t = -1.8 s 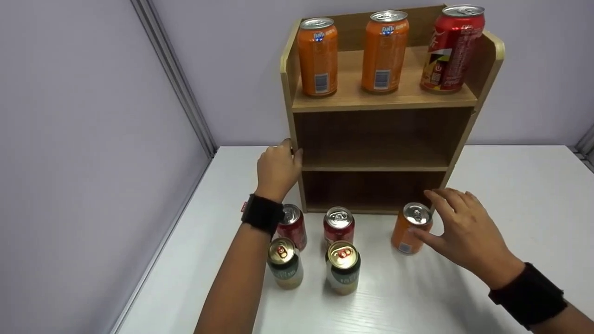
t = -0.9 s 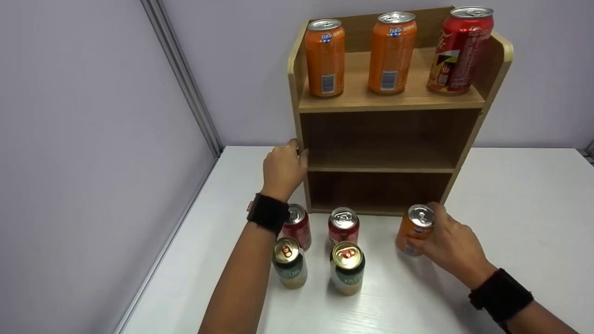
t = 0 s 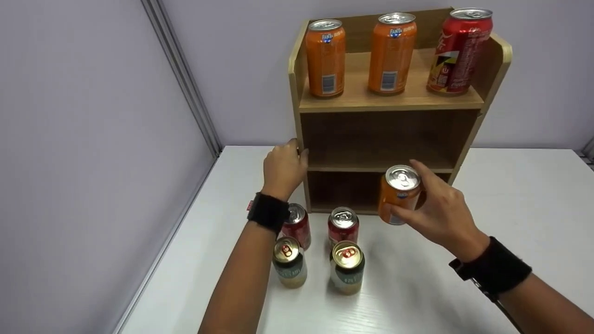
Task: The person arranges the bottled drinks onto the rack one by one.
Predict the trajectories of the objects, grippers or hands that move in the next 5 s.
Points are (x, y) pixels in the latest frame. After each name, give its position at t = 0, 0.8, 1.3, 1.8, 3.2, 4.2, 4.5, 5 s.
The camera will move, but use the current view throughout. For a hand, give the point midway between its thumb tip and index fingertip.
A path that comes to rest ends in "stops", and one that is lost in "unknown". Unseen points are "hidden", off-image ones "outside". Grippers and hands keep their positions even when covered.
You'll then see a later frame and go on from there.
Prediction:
orange Fanta can: (398, 195) (350, 145) (336, 138) (332, 137) stops
right hand: (399, 184) (352, 137) (334, 129) (330, 122) (356, 183) (348, 256) (343, 258) (342, 260)

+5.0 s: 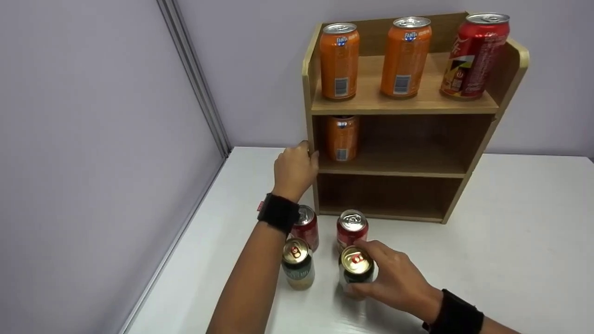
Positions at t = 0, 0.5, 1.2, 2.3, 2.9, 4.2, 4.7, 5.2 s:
green and gold can: (356, 272) (361, 264) (384, 222) (400, 151) (397, 147) (388, 138) stops
right hand: (351, 263) (356, 254) (381, 210) (400, 133) (396, 131) (388, 117) (388, 118) (397, 132)

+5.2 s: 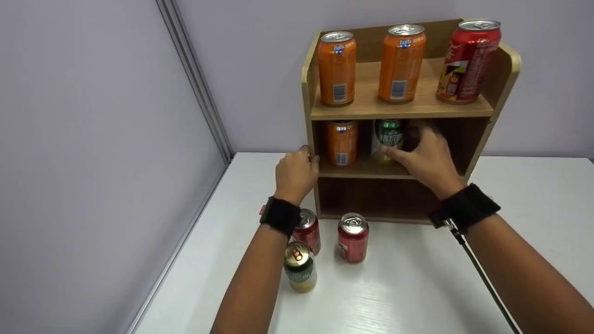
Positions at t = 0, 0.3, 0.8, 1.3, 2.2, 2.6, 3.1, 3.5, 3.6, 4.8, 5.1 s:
red cola can: (353, 238) (353, 238) (353, 238) (353, 238) (352, 237) (371, 231) (404, 207) (418, 195) (422, 189) (441, 149) (440, 146)
right hand: (395, 136) (393, 141) (368, 179) (349, 223) (350, 230) (369, 221) (401, 198) (414, 184) (420, 175) (436, 132) (436, 130)

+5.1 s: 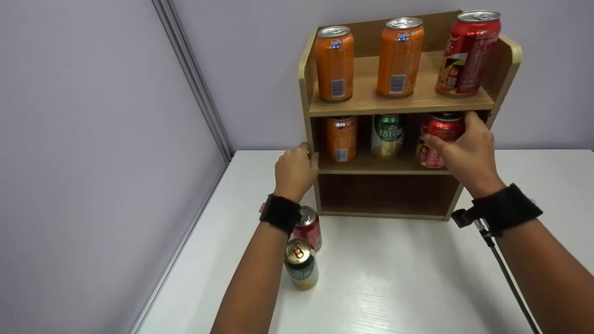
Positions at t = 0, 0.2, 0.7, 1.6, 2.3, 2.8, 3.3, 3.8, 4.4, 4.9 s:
left hand: (314, 152) (314, 152) (315, 152) (314, 153) (314, 152) (314, 153) (314, 153) (314, 153) (315, 154) (313, 177)
right hand: (436, 124) (435, 123) (436, 117) (436, 122) (451, 126) (466, 143) (488, 167) (459, 177) (453, 178) (453, 178)

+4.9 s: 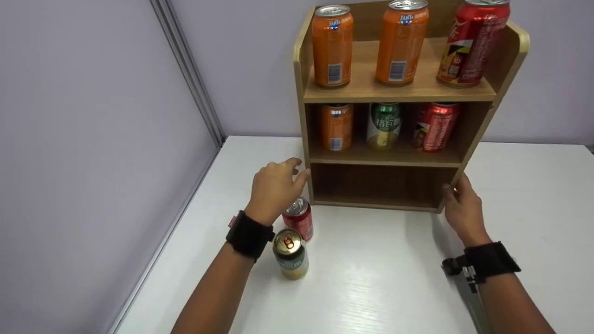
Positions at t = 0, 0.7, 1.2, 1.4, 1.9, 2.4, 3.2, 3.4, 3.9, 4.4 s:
green and gold can: (291, 254) (291, 254) (294, 254) (297, 255) (311, 255) (353, 236) (393, 202) (402, 195) (416, 192) (417, 183)
left hand: (306, 167) (301, 225) (303, 244) (304, 246) (318, 247) (359, 231) (398, 195) (407, 190) (421, 185) (424, 172)

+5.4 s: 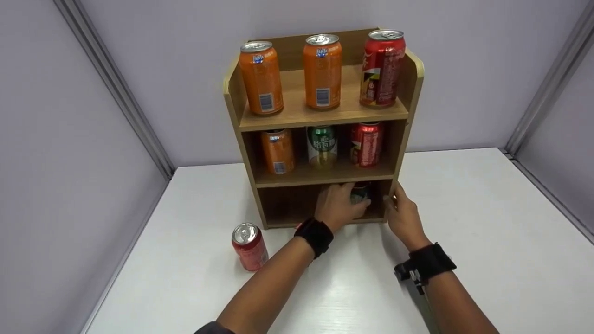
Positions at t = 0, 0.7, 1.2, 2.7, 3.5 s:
red cola can: (250, 247) (250, 247) (250, 247) (256, 245) (294, 216)
left hand: (366, 187) (351, 204) (325, 210) (259, 235) (299, 206)

